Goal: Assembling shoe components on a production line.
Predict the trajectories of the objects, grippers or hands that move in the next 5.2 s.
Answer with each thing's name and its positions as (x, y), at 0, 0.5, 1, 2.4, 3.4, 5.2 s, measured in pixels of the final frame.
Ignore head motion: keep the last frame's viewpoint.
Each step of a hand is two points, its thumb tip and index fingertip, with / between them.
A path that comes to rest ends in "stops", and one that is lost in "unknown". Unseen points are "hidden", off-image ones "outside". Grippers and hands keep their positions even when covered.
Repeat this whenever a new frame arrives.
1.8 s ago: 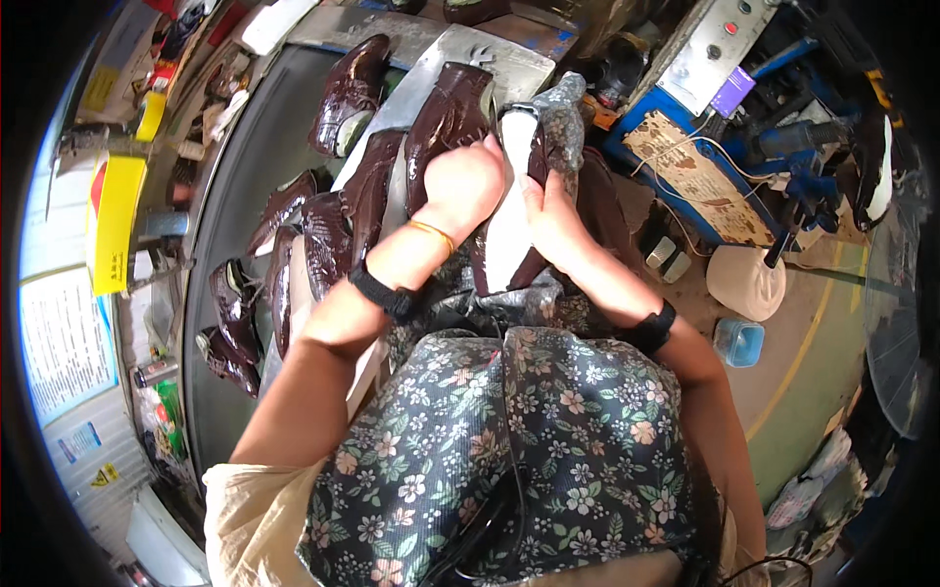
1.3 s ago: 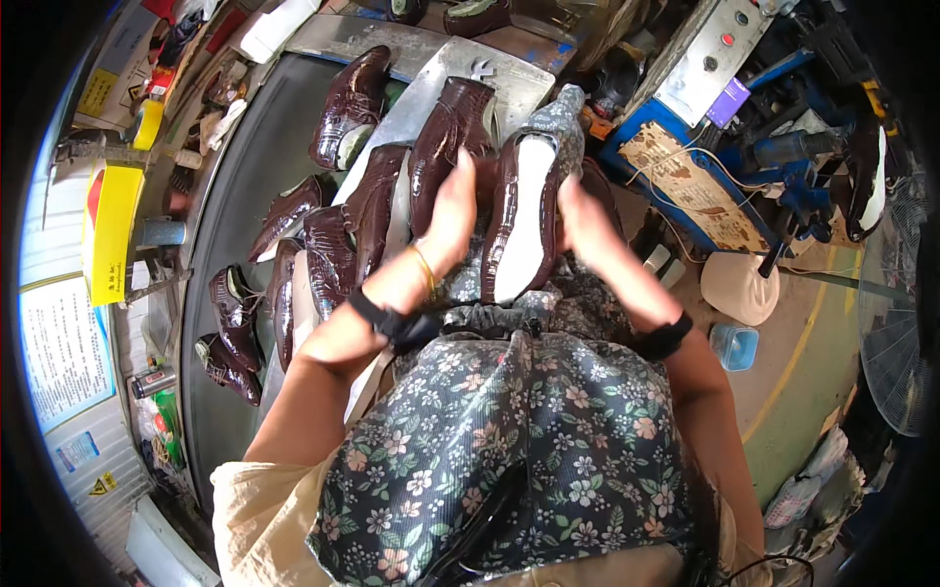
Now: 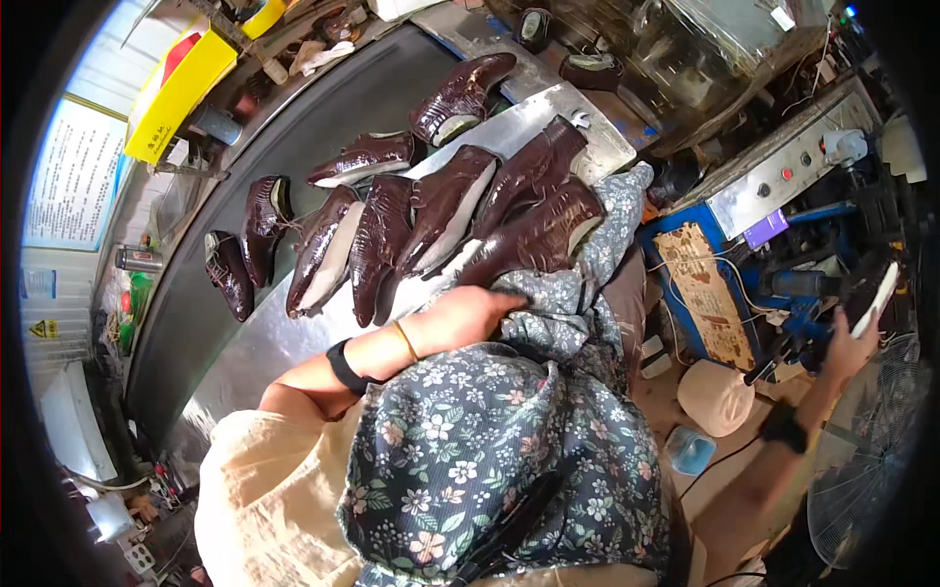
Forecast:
glossy brown shoe on a last: (536, 238) (536, 238) (585, 203) (890, 311) (890, 281) (893, 287)
glossy brown shoe on a last: (869, 293) (653, 305) (700, 140) (629, 94) stops
glossy brown shoe on a last: (458, 100) (458, 100) (458, 100) (458, 100) (485, 96) (591, 279)
left hand: (506, 322)/(522, 301) (655, 314)/(655, 246) (548, 265)/(570, 199) (547, 282)/(561, 254) (507, 72)/(489, 54) (615, 238)/(619, 219)
right hand: (841, 306)/(873, 303) (701, 339)/(704, 281) (699, 176)/(720, 177) (880, 323)/(895, 311) (879, 301)/(895, 289) (620, 258)/(599, 254)

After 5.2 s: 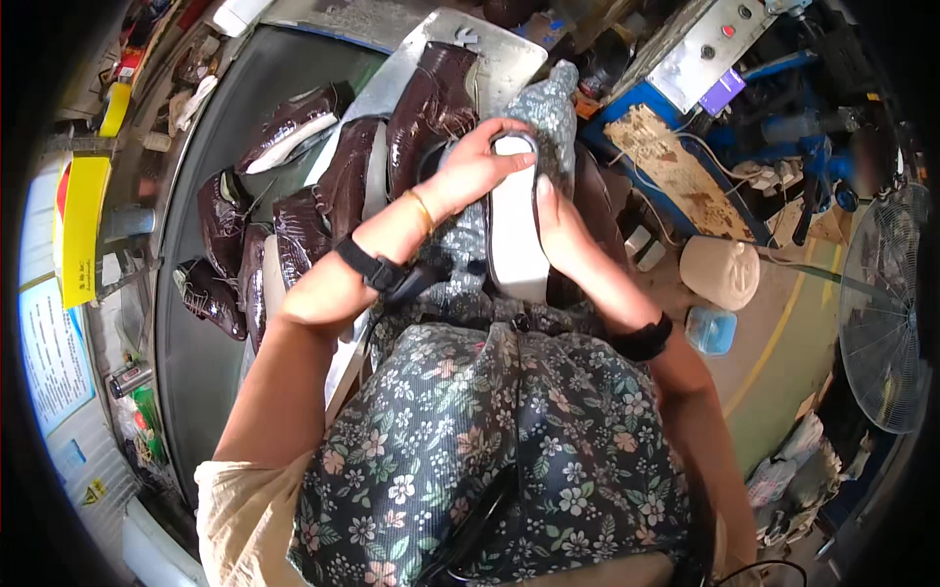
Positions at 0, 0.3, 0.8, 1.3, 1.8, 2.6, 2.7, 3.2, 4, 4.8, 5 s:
glossy brown shoe on a last: (867, 125) (867, 125) (867, 125) (867, 125) (867, 125) (789, 110) (588, 134) (573, 215) outside stops
glossy brown shoe on a last: (517, 217) (533, 221) (504, 212) (529, 207) (535, 196) (387, 216) (387, 216) (445, 118) (594, 86) (881, 159) (871, 155)
left hand: (532, 159)/(531, 136) (545, 153)/(535, 125) (495, 168)/(473, 159) (532, 90)/(502, 138) (532, 249)/(518, 178) (498, 267)/(496, 218) (534, 172)/(528, 131) (444, 166)/(414, 138) (569, 116)/(564, 79) (493, 218)/(496, 188) (422, 183)/(409, 157)
right hand: (544, 180)/(523, 180) (543, 188)/(557, 185) (517, 174)/(528, 155) (583, 94)/(542, 113) (561, 77)/(533, 90) (778, 176)/(823, 158) (618, 214)/(694, 146) (678, 227)/(639, 195) (618, 152)/(646, 72) (849, 161)/(867, 142) (836, 154)/(857, 139)

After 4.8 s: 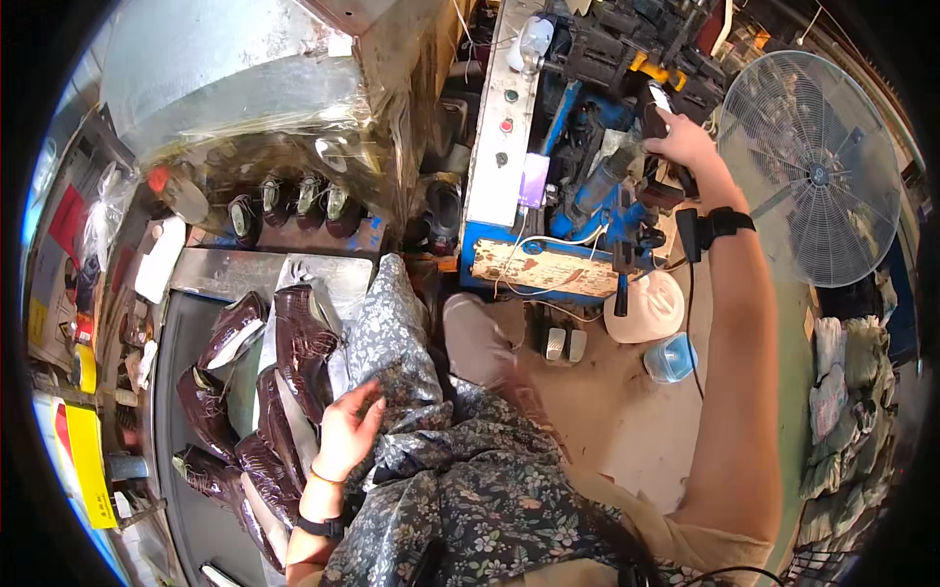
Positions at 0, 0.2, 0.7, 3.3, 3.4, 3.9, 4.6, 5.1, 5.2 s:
glossy brown shoe on a last: (660, 125) (653, 133) (677, 116) (631, 192) (631, 192) (631, 192) (631, 192) (698, 150) (639, 140)
glossy brown shoe on a last: (232, 332) (232, 332) (237, 322) (379, 387) (375, 391) (366, 386) (371, 382) (298, 390) (285, 413)
left hand: (379, 407)/(372, 384) (323, 400)/(308, 385) (235, 347)/(220, 329) (337, 351)/(353, 353) (337, 360)/(342, 370) (345, 388)/(340, 386) (396, 434)/(364, 388) (360, 464)/(356, 434) (366, 470)/(357, 454)
right hand: (653, 149)/(663, 111) (638, 155)/(651, 120) (667, 118)/(670, 90) (381, 373)/(386, 351) (373, 381)/(386, 355) (373, 387)/(387, 349) (357, 274)/(332, 305) (693, 153)/(705, 130) (640, 153)/(668, 123)

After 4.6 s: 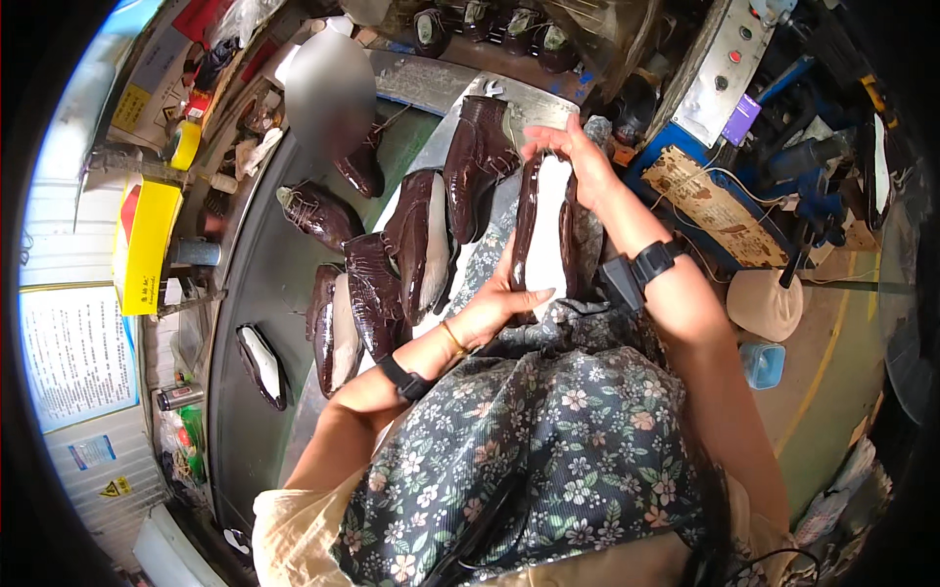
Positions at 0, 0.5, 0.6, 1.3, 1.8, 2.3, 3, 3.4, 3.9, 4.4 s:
glossy brown shoe on a last: (872, 169) (890, 187) (855, 141) (590, 311) (503, 41) (441, 42) stops
glossy brown shoe on a last: (548, 227) (459, 207) (433, 226) (433, 226) (450, 226) (597, 126) (864, 136) (869, 149) (877, 138) (877, 138)
glossy brown shoe on a last: (360, 164) (360, 164) (360, 164) (360, 164) (360, 164) (360, 164) (360, 164) (362, 114) (435, 122) (581, 250)
left hand: (550, 295)/(527, 234) (480, 316)/(493, 281) (490, 323)/(486, 303) (607, 269)/(592, 228) (451, 212)/(419, 204) (519, 145)/(511, 115) (402, 197)/(396, 180) (396, 128)/(374, 145) (410, 198)/(427, 167) (603, 148)/(618, 164)
right hand: (570, 114)/(526, 136) (882, 187)/(894, 175) (844, 155)/(872, 146) (620, 262)/(595, 240) (506, 55)/(525, 33) (627, 217)/(640, 129) (854, 161)/(862, 130) (859, 163)/(874, 143) (615, 124)/(632, 57) (602, 183)/(605, 164)

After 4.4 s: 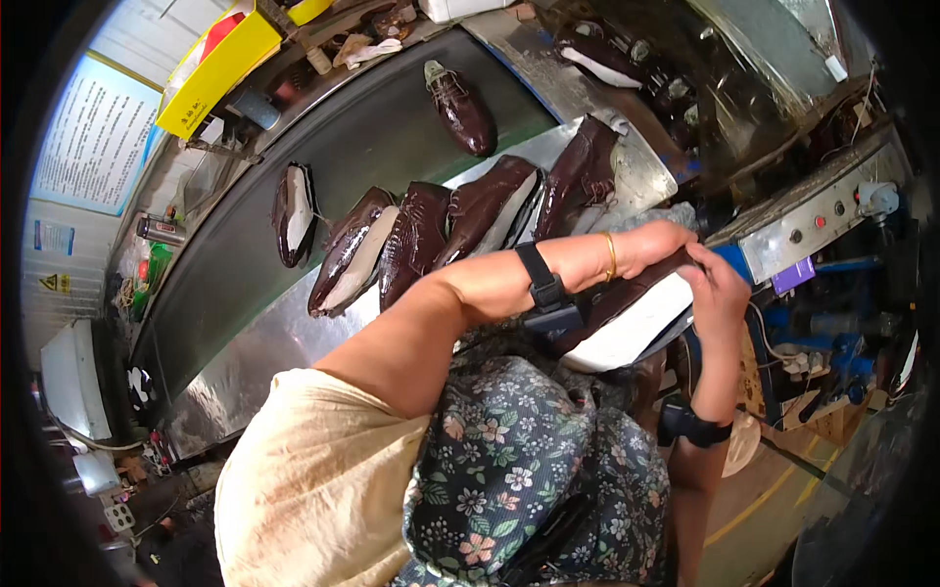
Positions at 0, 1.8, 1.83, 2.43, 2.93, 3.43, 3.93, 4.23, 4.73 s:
glossy brown shoe on a last: (899, 360) (899, 360) (899, 360) (899, 360) (899, 360) (877, 346) (623, 373) (684, 264) (650, 101)
glossy brown shoe on a last: (632, 311) (603, 282) (606, 279) (607, 304) (566, 187) (571, 235) (571, 235) (600, 211) (577, 242)
left hand: (694, 236)/(696, 257) (596, 279)/(586, 247) (596, 269)/(587, 250) (646, 241)/(636, 230) (549, 262)/(532, 176) (621, 348)/(629, 306) (625, 346)/(640, 294) (602, 290)/(612, 215) (604, 241)/(602, 186)
right hand: (684, 267)/(693, 252) (608, 297)/(636, 276) (613, 296)/(638, 277) (677, 215)/(663, 218) (838, 279)/(853, 261) (847, 372)/(875, 373) (629, 411)/(649, 351) (720, 294)/(725, 254) (616, 275)/(626, 247)

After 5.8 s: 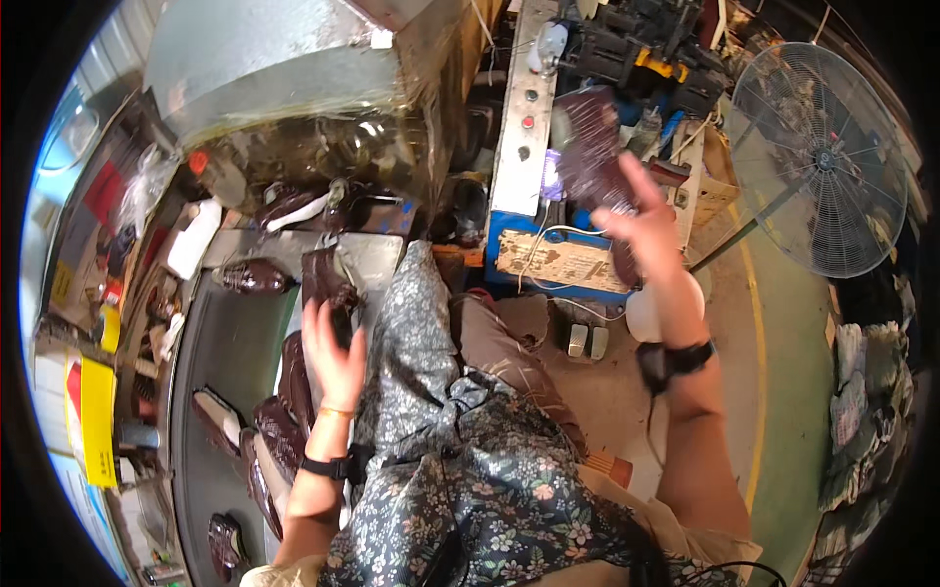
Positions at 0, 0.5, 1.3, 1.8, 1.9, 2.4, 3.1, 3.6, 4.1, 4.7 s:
glossy brown shoe on a last: (595, 169) (674, 119) (648, 103) stops
glossy brown shoe on a last: (327, 286) (328, 303) (435, 301) (462, 359) (463, 349) (425, 351) (417, 343) (423, 340) (408, 379) (426, 352)
left hand: (362, 336)/(322, 304) (345, 348)/(319, 338) (363, 348)/(417, 343) (444, 318)/(443, 290) (462, 350)/(432, 287) (397, 335)/(385, 312) (407, 311)/(383, 277) (409, 303)/(399, 275) (392, 342)/(385, 315) (375, 310)/(391, 297)
right hand: (601, 218)/(615, 158) (675, 141)/(676, 109) (468, 257)/(461, 188) (428, 302)/(426, 301) (444, 256)/(441, 268) (409, 321)/(389, 303) (387, 295)/(377, 284) (445, 338)/(444, 338) (415, 352)/(412, 359) (432, 338)/(427, 331)

